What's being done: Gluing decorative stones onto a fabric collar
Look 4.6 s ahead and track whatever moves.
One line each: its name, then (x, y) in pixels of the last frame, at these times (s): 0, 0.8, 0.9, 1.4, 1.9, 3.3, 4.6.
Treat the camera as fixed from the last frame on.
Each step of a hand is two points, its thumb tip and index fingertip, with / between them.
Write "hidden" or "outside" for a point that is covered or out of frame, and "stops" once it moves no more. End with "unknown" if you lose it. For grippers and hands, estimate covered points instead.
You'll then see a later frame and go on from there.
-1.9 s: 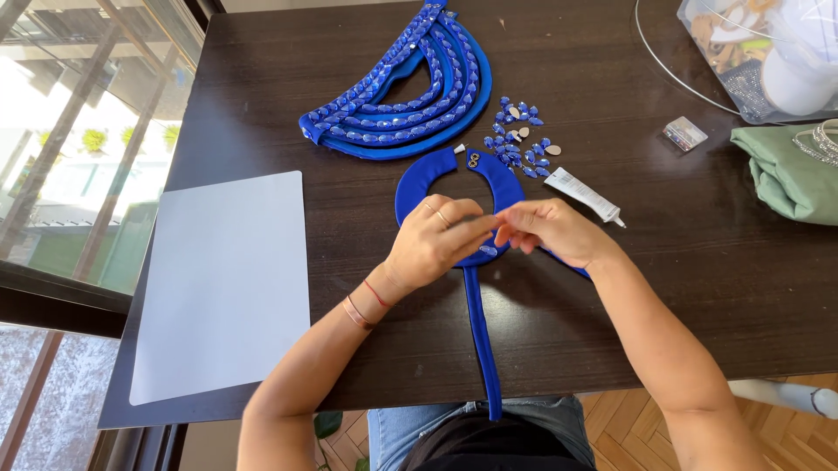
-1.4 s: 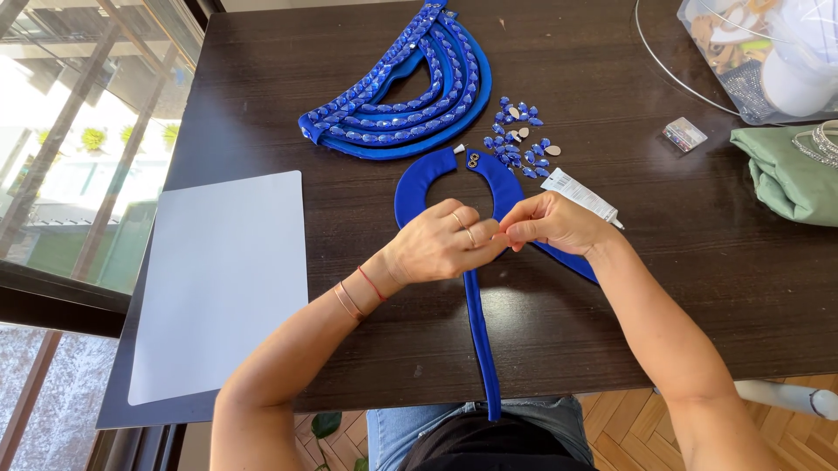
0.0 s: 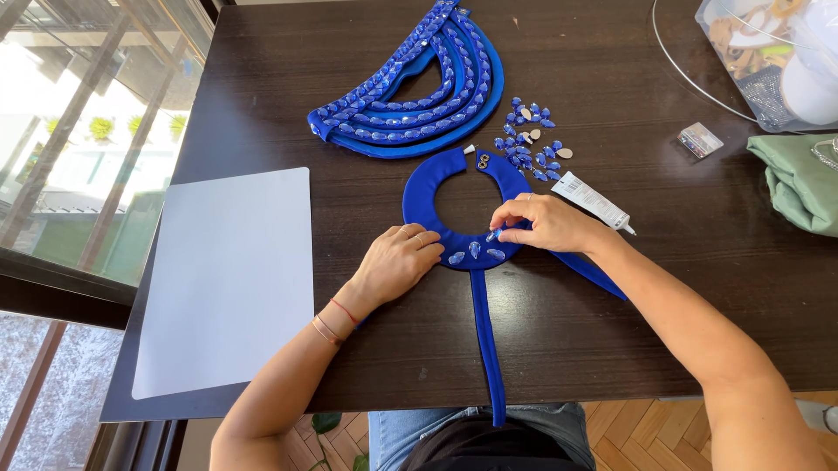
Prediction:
glue tube: (592, 201) (592, 201) (592, 201) (592, 201) (592, 201) (592, 201) (622, 156)
blue teardrop stone: hidden hidden hidden hidden hidden (501, 146) (465, 207)
left hand: (440, 254)/(438, 250) (438, 256)/(434, 254) (438, 256)/(435, 254) (438, 256)/(436, 254) (439, 256)/(435, 254) (461, 219)/(462, 197) (472, 217)/(463, 200)
right hand: (498, 243)/(493, 228) (495, 240)/(488, 238) (495, 241)/(487, 240) (496, 240)/(487, 240) (505, 230)/(500, 221) (504, 156)/(506, 142) (600, 171)/(602, 137)

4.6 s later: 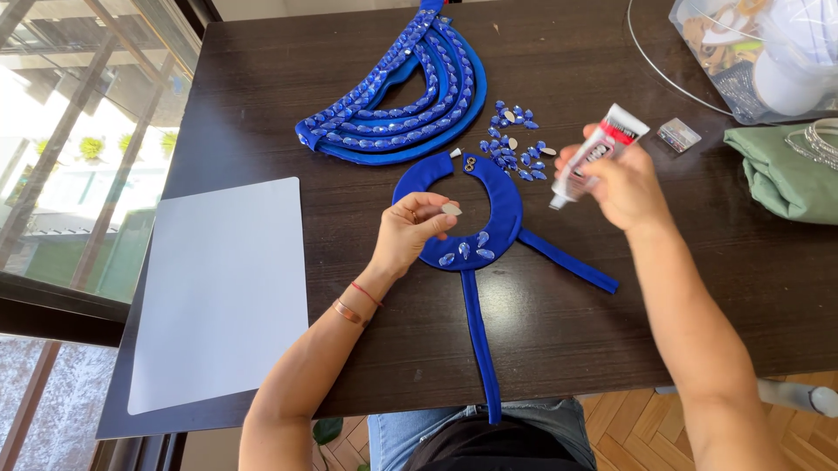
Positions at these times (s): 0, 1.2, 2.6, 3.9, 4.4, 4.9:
glue tube: (597, 153) (516, 191) (565, 173) (578, 197) stops
blue teardrop stone: (450, 209) (464, 217) (457, 213) hidden (467, 228) (450, 227)
left hand: (457, 218)/(448, 202) (473, 226)/(461, 210) (462, 218)/(452, 204) (469, 223)/(468, 207) (460, 224)/(466, 218) (448, 231)/(448, 219)
right hand: (579, 168)/(578, 136) (577, 130)/(537, 182) (566, 120)/(567, 130) (474, 218)/(476, 186) (471, 223)/(467, 193) (494, 198)/(491, 179)

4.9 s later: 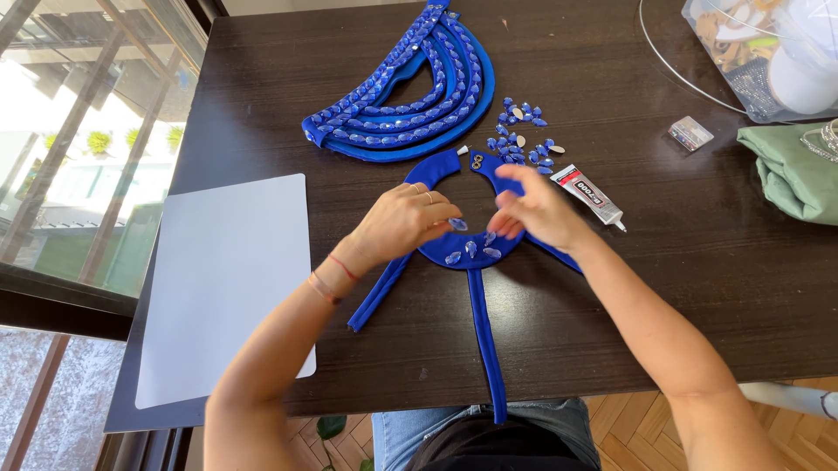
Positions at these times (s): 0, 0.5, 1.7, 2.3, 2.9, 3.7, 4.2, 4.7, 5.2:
blue teardrop stone: (457, 224) (452, 239) stops
left hand: (454, 227)/(455, 216) (443, 243)/(448, 234) (444, 246)/(451, 236) (439, 236)/(447, 219) (453, 261)/(451, 239) (449, 263)/(446, 228) (451, 275)/(447, 240) (444, 258)/(446, 236) (449, 278)/(451, 250)
right hand: (502, 195)/(499, 175) (627, 198)/(626, 172) (604, 204)/(604, 182) (596, 208)/(599, 185) (590, 213)/(591, 189) (581, 219)/(585, 192) (509, 243)/(500, 227) (498, 235)/(493, 225) (496, 238)/(492, 231)

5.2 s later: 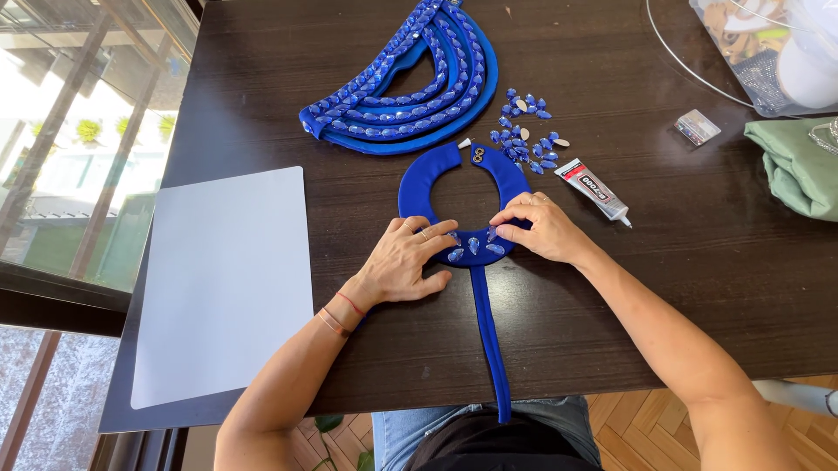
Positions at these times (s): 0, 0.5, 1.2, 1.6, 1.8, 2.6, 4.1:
left hand: (450, 275)/(453, 246) (450, 279)/(453, 248) (443, 267)/(437, 230) (434, 260)/(425, 232) (434, 260)/(425, 233) (454, 277)/(456, 255) (481, 291)/(480, 236)
right hand: (498, 233)/(494, 226) (498, 233)/(493, 225) (513, 212)/(507, 204) (518, 228)/(514, 217) (516, 228)/(513, 217) (497, 252)/(496, 248) (531, 143)/(518, 129)

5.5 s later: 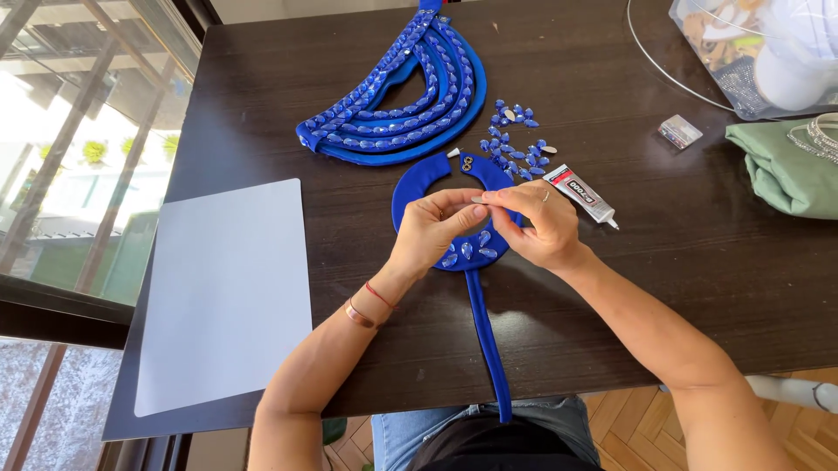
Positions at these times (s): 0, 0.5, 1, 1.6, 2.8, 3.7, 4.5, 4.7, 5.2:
glue tube: (581, 195) (567, 184) (590, 161) (548, 180) (542, 187) (573, 161) (581, 198) stops
blue teardrop stone: (479, 200) (465, 199) (472, 208) (482, 217) (484, 219) (479, 215) (487, 222) (489, 224) (495, 228)
left hand: (490, 207)/(485, 191) (471, 204)/(466, 189) (480, 219)/(474, 200) (489, 227)/(482, 208) (488, 228)/(481, 208) (484, 224)/(476, 206) (487, 230)/(487, 217) stops
right hand: (490, 197)/(490, 193) (541, 199)/(561, 163) (579, 171)/(587, 153) (614, 135)/(564, 169) (608, 134)/(556, 180) (600, 110)/(568, 139) (490, 247)/(490, 202) (492, 250)/(494, 207) (501, 244)/(498, 197)

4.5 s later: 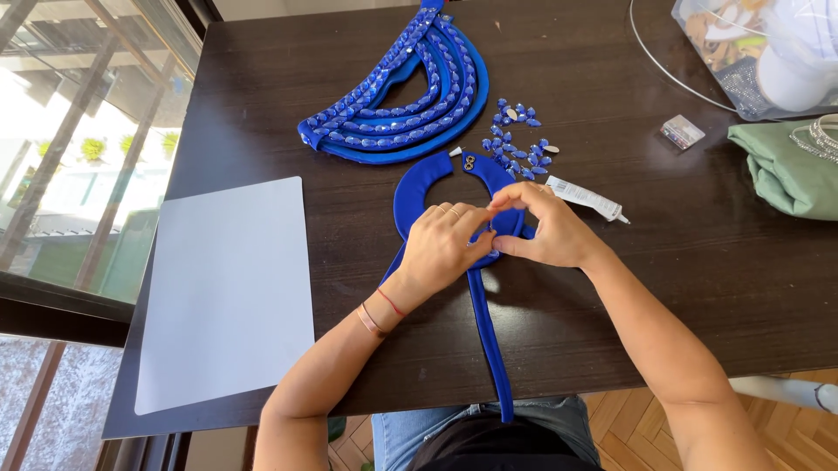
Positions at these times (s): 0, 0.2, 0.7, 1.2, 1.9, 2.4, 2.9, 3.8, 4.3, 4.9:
blue teardrop stone: (489, 223) (491, 224) (497, 229) (497, 235) (501, 243) stops
left hand: (489, 231)/(489, 218) (489, 233)/(489, 224) (486, 232)/(489, 224) (487, 239)/(486, 230) (416, 255)/(424, 234) (412, 255)/(421, 236) (413, 255)/(421, 236) (417, 248)/(423, 228) (427, 238)/(433, 220) (445, 225)/(443, 212)
right hand: (492, 248)/(491, 203) (494, 251)/(496, 208) (503, 245)/(500, 197) (497, 231)/(503, 226) (504, 250)/(510, 239) (503, 252)/(508, 243) (507, 241)/(506, 234) (574, 213)/(579, 188) (511, 160)/(504, 149) (534, 147)/(530, 137)

